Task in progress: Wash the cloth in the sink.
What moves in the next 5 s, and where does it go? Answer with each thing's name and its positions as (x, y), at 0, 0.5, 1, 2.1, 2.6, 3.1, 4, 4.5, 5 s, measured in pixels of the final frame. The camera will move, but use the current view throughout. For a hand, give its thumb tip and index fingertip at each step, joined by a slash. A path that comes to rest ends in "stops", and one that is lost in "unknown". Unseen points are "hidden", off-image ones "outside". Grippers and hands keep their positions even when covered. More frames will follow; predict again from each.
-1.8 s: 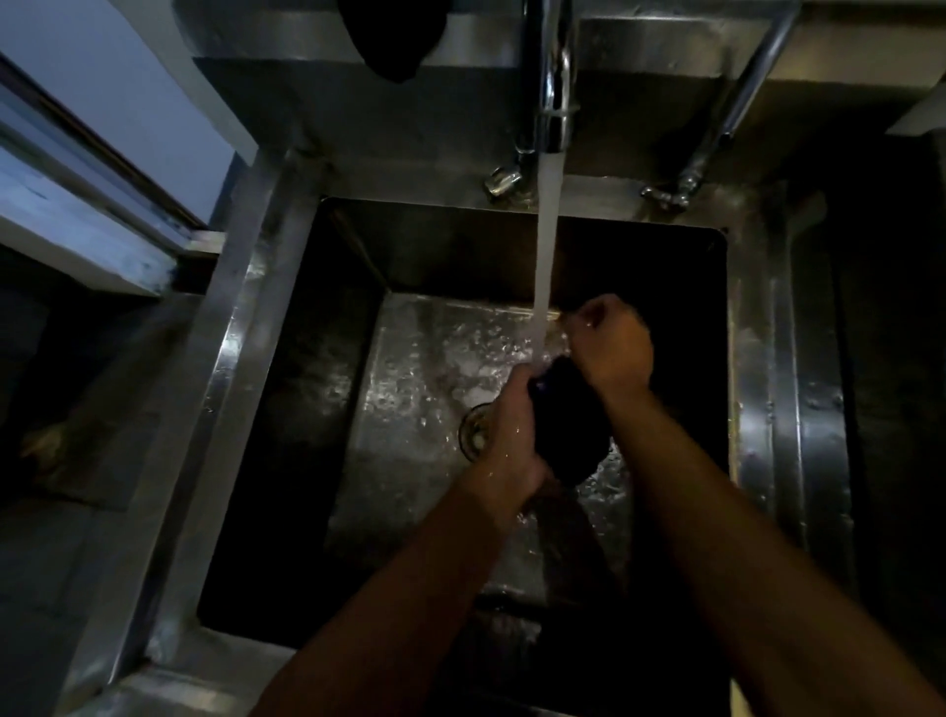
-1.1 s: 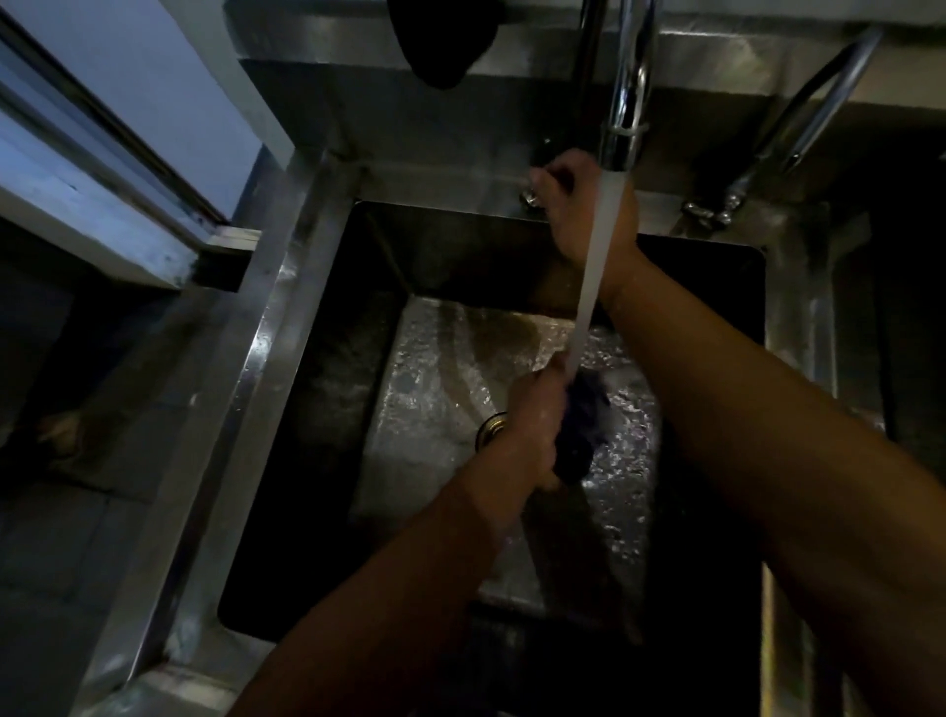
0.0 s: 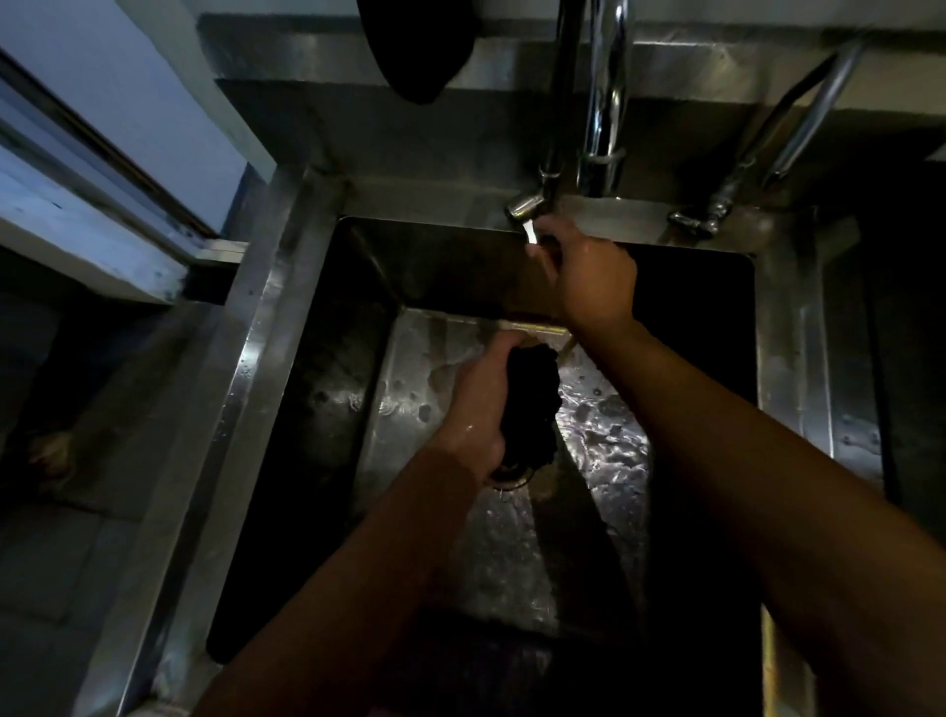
purple cloth: (531, 407) (516, 374) (512, 372) hidden (584, 456) (598, 478) (558, 443) (551, 444) (543, 445)
left hand: (539, 335)/(549, 361) (537, 298)/(533, 331) (474, 275)/(502, 292) unknown
right hand: (532, 246)/(542, 219) (536, 388)/(525, 349) (526, 428)/(535, 388) unknown

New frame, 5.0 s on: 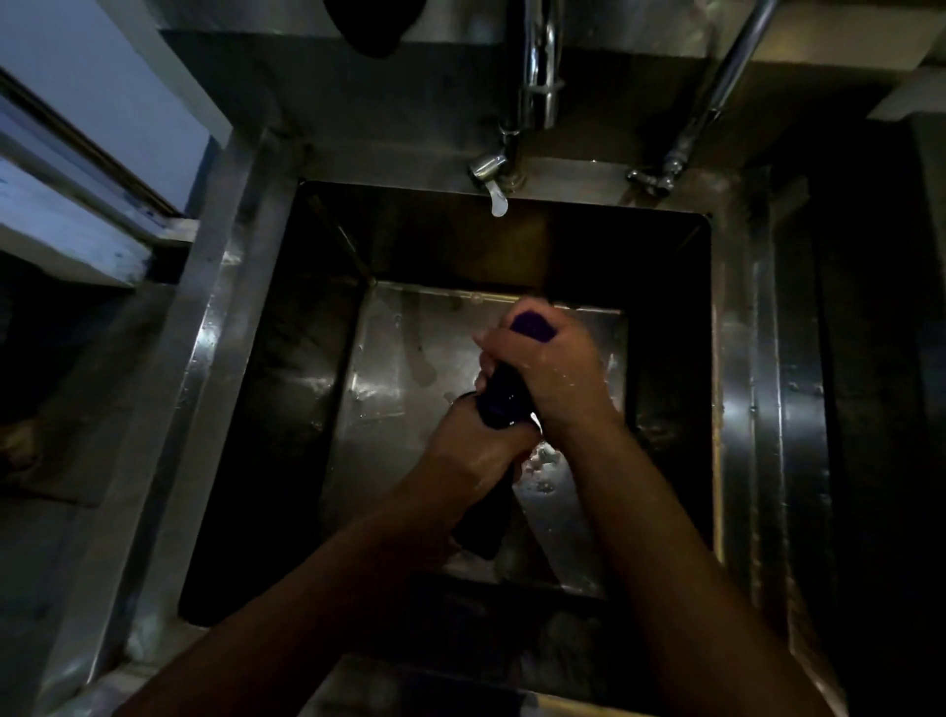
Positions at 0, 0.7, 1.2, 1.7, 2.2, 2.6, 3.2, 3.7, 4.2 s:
purple cloth: (507, 396) (533, 420) (544, 397) (508, 441) (552, 402) (620, 422) (506, 445) (451, 319) (522, 353)
left hand: (531, 440)/(529, 437) (536, 435)/(542, 471) (581, 460)/(567, 448) (530, 456)/(523, 453) (594, 461)/(560, 491) unknown
right hand: (478, 340)/(501, 345) (560, 303)/(470, 300) (512, 307)/(562, 324) (499, 386)/(497, 391) (678, 234)/(518, 272) (600, 305)/(595, 359) (502, 373)/(498, 399) (547, 361)/(522, 354) (520, 379)/(544, 364)

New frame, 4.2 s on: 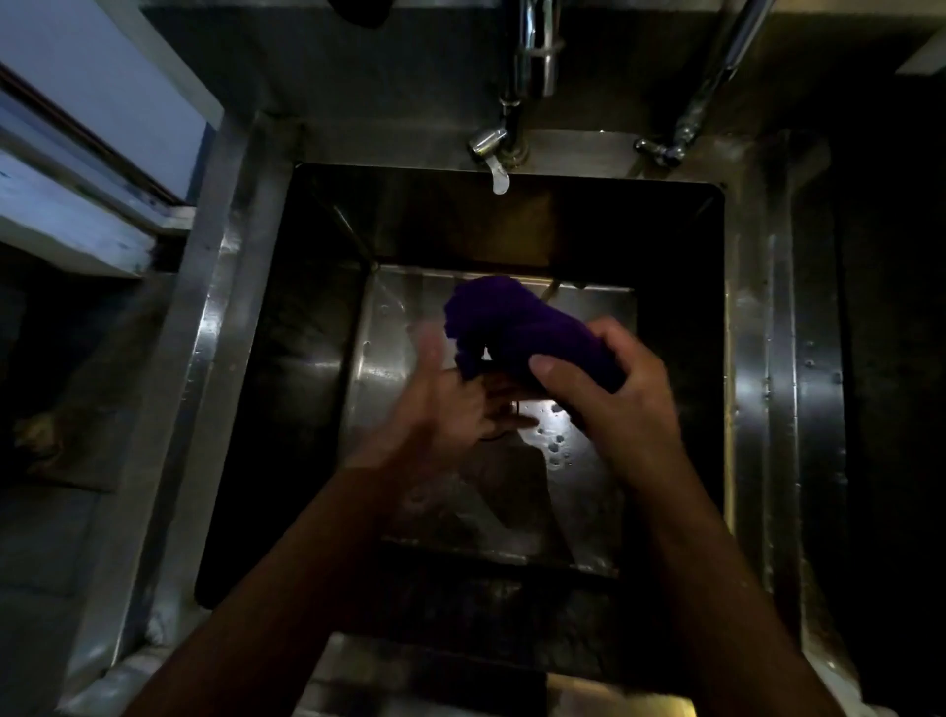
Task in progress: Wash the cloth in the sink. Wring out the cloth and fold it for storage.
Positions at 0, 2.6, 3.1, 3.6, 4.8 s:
purple cloth: (525, 337) hidden (530, 479) (529, 446) hidden

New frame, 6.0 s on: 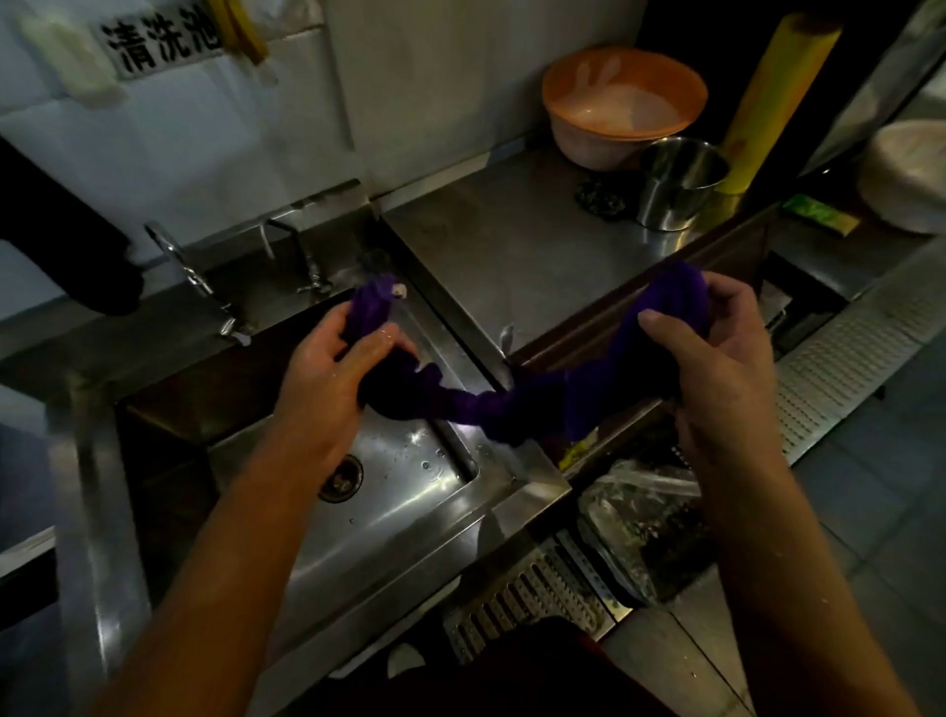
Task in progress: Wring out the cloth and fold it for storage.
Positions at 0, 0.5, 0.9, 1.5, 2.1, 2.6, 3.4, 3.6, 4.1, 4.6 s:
purple cloth: (532, 399) (614, 282) (680, 432) (663, 434) (605, 372) (538, 344) (531, 61) (543, 168) (542, 284) (516, 297)
left hand: (393, 334)/(396, 306) (522, 332)/(566, 350) (648, 399)/(641, 339) (618, 345)/(621, 341) (538, 281)/(538, 274) (464, 257)/(457, 212) outside (499, 155)/(505, 121) (485, 254)/(479, 244) (516, 294)/(488, 268)
right hand: (646, 311)/(681, 273) (680, 230)/(695, 149) (671, 293)/(683, 262) (671, 406)/(694, 358) (645, 326)/(641, 300) (577, 317)/(568, 283) (591, 45)/outside (586, 173)/(574, 149) (551, 242)/(549, 227) (526, 284)/(516, 255)

